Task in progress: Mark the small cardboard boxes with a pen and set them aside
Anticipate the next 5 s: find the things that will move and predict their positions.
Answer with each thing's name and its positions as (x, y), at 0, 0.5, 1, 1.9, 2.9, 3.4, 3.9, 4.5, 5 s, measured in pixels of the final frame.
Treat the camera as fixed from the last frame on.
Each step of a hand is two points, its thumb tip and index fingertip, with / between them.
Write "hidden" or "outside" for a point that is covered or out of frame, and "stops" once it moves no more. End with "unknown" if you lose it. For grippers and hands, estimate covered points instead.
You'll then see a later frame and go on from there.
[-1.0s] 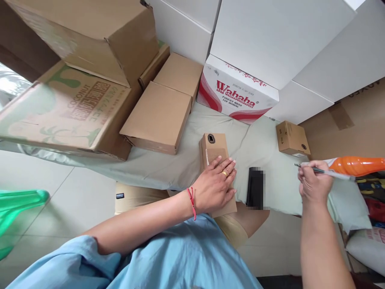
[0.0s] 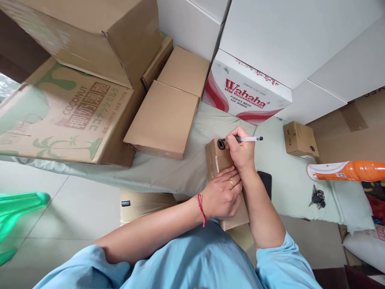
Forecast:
right hand: (228, 137)/(229, 142) (226, 138)/(228, 142) (225, 140)/(226, 145) (226, 142)/(228, 148) (230, 138)/(231, 143) (228, 138)/(228, 142) (230, 138)/(233, 144) (231, 141)/(235, 147) (228, 143)/(232, 150)

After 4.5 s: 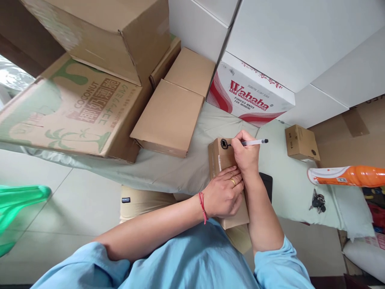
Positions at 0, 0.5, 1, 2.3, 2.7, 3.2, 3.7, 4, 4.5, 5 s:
taped brown cardboard box: (227, 177) (227, 177) (227, 178) (232, 171) (234, 177) (234, 177) (234, 177) (234, 177) (238, 175) (222, 150)
black and clear pen: (251, 143) (249, 144) (294, 185) (287, 193) stops
black smartphone: (268, 185) (268, 185) (268, 185) (267, 192) (274, 183) (255, 158) (273, 167) (263, 187) (264, 191) (264, 191)
left hand: (241, 194)/(246, 186) (241, 194)/(247, 186) (238, 191)/(248, 185) (247, 225)/(259, 202) (242, 223)/(252, 193) (217, 180)/(212, 170) (220, 181)/(208, 194) (219, 185)/(209, 189) (219, 186)/(221, 174) unknown
right hand: (235, 141)/(239, 147) (232, 143)/(236, 150) (288, 177)/(286, 175) (253, 200)/(268, 196) (260, 190)/(268, 184) (237, 173)/(259, 158) (259, 174)/(271, 167) (256, 192)/(267, 189) (227, 199)/(251, 172) (250, 170)/(234, 152)

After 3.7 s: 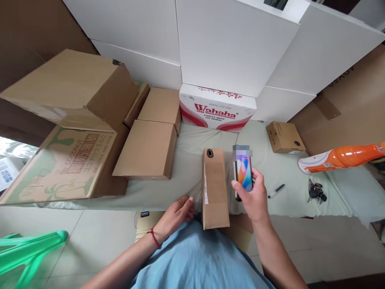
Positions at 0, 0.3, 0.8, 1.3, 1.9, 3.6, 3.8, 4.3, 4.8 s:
taped brown cardboard box: (215, 188) (215, 188) (216, 186) (184, 171) (144, 124) stops
small flat cardboard box with round logo: (285, 137) (285, 137) (285, 137) (285, 137) (285, 137) hidden (287, 136) (240, 179) (206, 181)
black smartphone: (243, 172) (252, 190) stops
left hand: (197, 196)/(193, 210) (199, 199)/(195, 204) (201, 200)/(205, 187) unknown
right hand: (232, 181)/(248, 170) (246, 196)/(259, 190) (208, 212)/(229, 179) (203, 185)/(201, 168) (239, 151)/(248, 145) unknown

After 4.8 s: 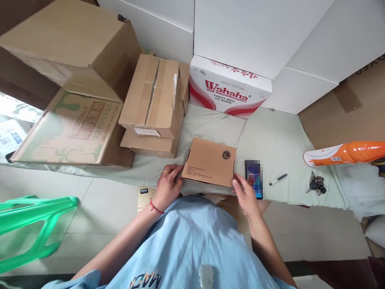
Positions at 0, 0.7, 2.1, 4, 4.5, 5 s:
small flat cardboard box with round logo: (210, 162) (224, 163) (236, 182) (213, 169) (210, 168) (209, 166)
black and clear pen: (279, 179) (279, 179) (279, 179) (277, 180) (294, 173) (274, 170)
left hand: (179, 177)/(186, 166) (197, 176)/(196, 174) (201, 170)/(209, 174) (200, 178)/(203, 176) (221, 192)/(223, 171) (220, 191)/(223, 172)
right hand: (234, 179)/(233, 172) (244, 184)/(245, 172) (271, 188)/(264, 176) (282, 179)/(278, 174) (288, 177)/(290, 178) unknown

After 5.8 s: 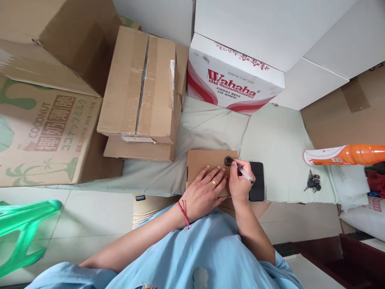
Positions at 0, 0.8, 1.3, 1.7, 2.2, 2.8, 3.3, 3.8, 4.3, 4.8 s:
black and clear pen: (243, 172) (241, 173) (243, 177) (241, 173) (244, 173) (244, 177) (243, 183) (238, 182) (252, 189) (281, 189)
right hand: (235, 162)/(233, 163) (231, 163)/(229, 164) (234, 166)/(232, 169) (232, 162)/(230, 163) (236, 162)/(234, 163) (238, 165)/(237, 168) (235, 168)/(233, 170) (232, 167)/(230, 169) (241, 169)/(239, 170) (278, 186)/(276, 177)

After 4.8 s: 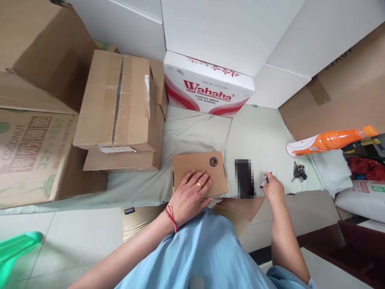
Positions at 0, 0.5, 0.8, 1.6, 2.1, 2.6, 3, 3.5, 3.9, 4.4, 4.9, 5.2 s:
small flat cardboard box with round logo: (200, 173) (200, 172) (201, 173) (198, 172) (196, 171) (200, 174) (203, 175) (198, 184) (261, 147) (277, 121) stops
black smartphone: (244, 178) (245, 175) (244, 175) (224, 174) (217, 176) (245, 175) (238, 179) stops
left hand: (213, 197)/(214, 179) (213, 195)/(214, 179) (213, 195)/(214, 179) (210, 191)/(210, 180) (202, 187)/(208, 183) (201, 187)/(207, 185) (187, 185)/(194, 183) (177, 184)/(172, 174) (178, 174)/(180, 175) (179, 177)/(183, 177) (151, 148)/(47, 120) (154, 140)/(96, 112)
right hand: (267, 181)/(265, 172) (237, 184)/(251, 178) (236, 185)/(250, 177) (216, 188)/(232, 175) (208, 189)/(227, 174) (237, 183)/(251, 177) (231, 183)/(235, 173) (217, 188)/(215, 179) (271, 157)/(272, 161) (282, 134)/(279, 138) (275, 179)/(274, 179) (277, 183)/(276, 182)

